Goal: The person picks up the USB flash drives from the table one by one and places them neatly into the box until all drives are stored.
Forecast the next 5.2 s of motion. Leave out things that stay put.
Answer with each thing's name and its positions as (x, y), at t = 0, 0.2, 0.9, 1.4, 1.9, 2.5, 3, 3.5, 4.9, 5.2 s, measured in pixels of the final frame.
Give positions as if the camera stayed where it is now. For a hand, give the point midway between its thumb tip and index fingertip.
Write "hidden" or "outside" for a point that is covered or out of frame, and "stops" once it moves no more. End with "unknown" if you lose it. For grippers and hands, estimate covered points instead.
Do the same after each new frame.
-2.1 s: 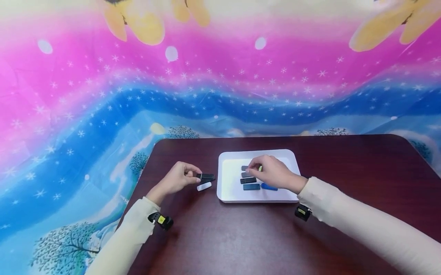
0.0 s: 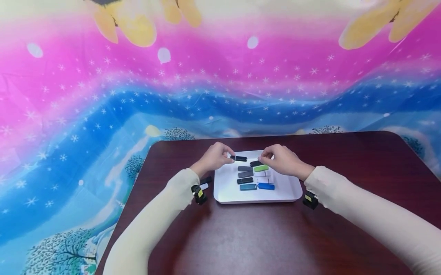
left hand: (237, 159) (240, 159) (242, 161) (240, 163) (240, 157) (250, 158) (263, 166) (276, 180) (284, 191) (284, 191)
right hand: (262, 160) (262, 160) (263, 161) (263, 163) (263, 163) (280, 157) (306, 159) (324, 183) (333, 197) (334, 195)

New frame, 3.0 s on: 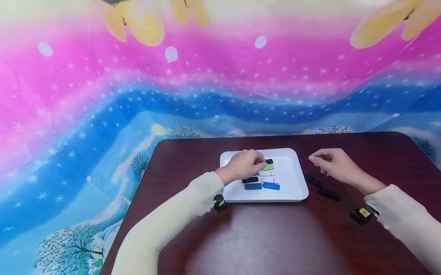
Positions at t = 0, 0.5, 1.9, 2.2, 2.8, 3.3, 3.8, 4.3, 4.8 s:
plain black USB drive: (329, 194) (329, 194) (330, 194) (332, 193) (333, 192) (337, 190) (339, 184) (339, 180) (336, 176)
left hand: (269, 166) (281, 180) (289, 191) (290, 191) (294, 192) (296, 190) (297, 188) (295, 184) (288, 178)
right hand: (313, 159) (331, 183) (340, 198) (341, 196) (343, 194) (346, 193) (349, 188) (349, 183) (346, 180)

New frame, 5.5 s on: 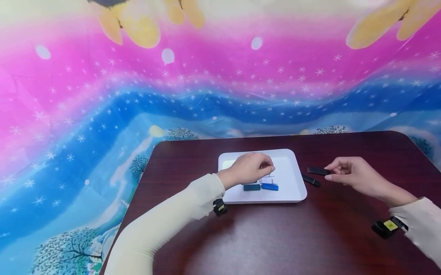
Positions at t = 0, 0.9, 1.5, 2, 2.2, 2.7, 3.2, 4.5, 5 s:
plain black USB drive: (319, 171) (301, 171) (287, 174) (277, 178) (272, 180) (263, 182) (260, 186) (272, 193) (270, 196)
left hand: (277, 170) (262, 170) (256, 172) (250, 173) (248, 174) (245, 175) (243, 176) (254, 185) (253, 183)
right hand: (329, 176) (310, 176) (296, 178) (286, 181) (281, 183) (271, 185) (269, 189) (281, 196) (277, 191)

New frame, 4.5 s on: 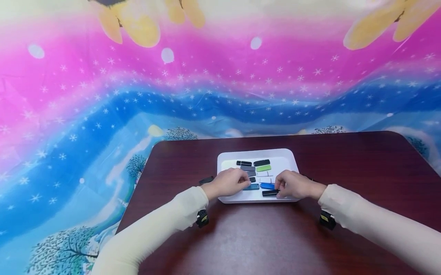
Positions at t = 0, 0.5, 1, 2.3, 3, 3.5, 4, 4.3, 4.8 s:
left hand: (253, 184) (252, 183) (244, 175) (206, 184) (201, 192) stops
right hand: (279, 195) (276, 190) (272, 184) (253, 187) (241, 193) (240, 193) (237, 193) stops

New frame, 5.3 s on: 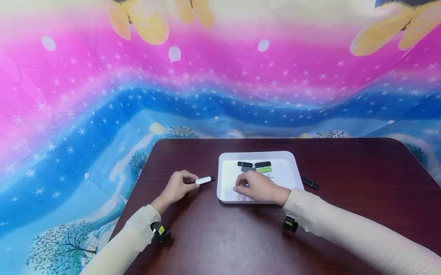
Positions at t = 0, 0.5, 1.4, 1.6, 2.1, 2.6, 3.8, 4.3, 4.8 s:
white USB drive: (203, 180) (203, 174) (214, 165) (218, 165) (229, 167) (238, 175) (251, 193) (252, 196) (252, 197)
left hand: (201, 184) (201, 177) (212, 168) (216, 168) (227, 169) (235, 176) (248, 195) (250, 197) (251, 188)
right hand: (237, 190) (241, 188) (251, 184) (254, 184) (260, 182) (267, 183) (272, 186) stops

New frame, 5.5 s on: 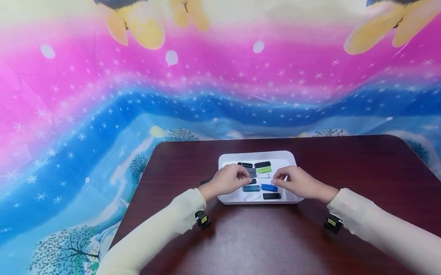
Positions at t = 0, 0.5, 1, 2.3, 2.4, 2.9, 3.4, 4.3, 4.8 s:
left hand: (253, 181) (259, 179) (261, 178) (279, 183) (281, 184) (288, 193) (292, 195) (296, 196) (298, 195)
right hand: (275, 183) (282, 177) (289, 173) (319, 173) (319, 175) (318, 185) (318, 187) (320, 186) (321, 181)

